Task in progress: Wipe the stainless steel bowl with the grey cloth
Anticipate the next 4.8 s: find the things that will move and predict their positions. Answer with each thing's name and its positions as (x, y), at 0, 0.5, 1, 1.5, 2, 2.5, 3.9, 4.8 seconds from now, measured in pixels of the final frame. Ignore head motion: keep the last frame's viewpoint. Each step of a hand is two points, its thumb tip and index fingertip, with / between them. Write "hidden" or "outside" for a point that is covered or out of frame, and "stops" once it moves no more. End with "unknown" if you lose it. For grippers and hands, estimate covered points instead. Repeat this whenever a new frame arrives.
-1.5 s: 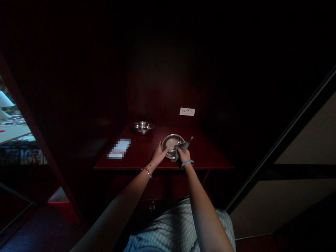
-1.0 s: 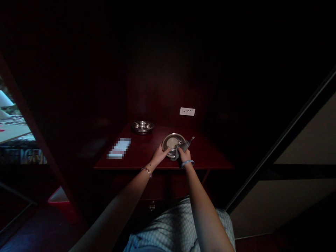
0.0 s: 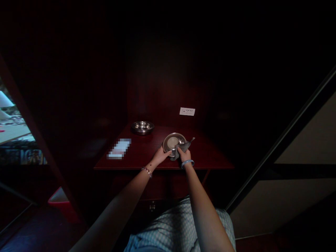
left hand: (171, 151)/(169, 144) (169, 150)/(169, 143) (168, 149)/(167, 141) (171, 153)/(172, 149) (169, 152)/(172, 147) (167, 146)/(167, 142) (170, 151)/(173, 150) (168, 143)/(170, 145)

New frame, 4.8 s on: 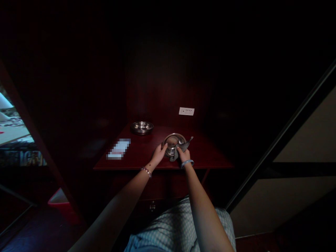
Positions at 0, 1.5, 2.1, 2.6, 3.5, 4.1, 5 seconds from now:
left hand: (167, 143)/(169, 144) (168, 144)/(167, 138) (172, 148)/(168, 139) (170, 151)/(168, 141) (166, 142)/(167, 140) (171, 150)/(168, 141) (167, 148)/(167, 141)

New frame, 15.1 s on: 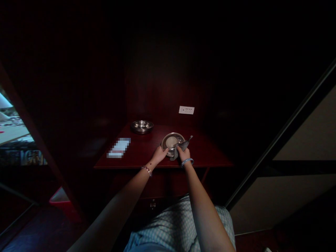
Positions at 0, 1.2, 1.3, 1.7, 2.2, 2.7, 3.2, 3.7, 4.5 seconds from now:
left hand: (168, 149)/(169, 144) (169, 148)/(168, 143) (170, 148)/(169, 144) (169, 148)/(166, 138) (167, 147)/(168, 140) (169, 146)/(167, 139) (170, 149)/(166, 139) (166, 146)/(165, 137) (170, 149)/(168, 140)

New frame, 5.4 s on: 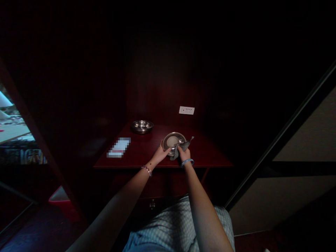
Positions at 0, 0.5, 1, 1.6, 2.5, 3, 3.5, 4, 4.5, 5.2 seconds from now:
left hand: (171, 148)/(168, 140) (171, 150)/(169, 140) (169, 149)/(169, 142) (167, 148)/(169, 142) (172, 150)/(171, 145) stops

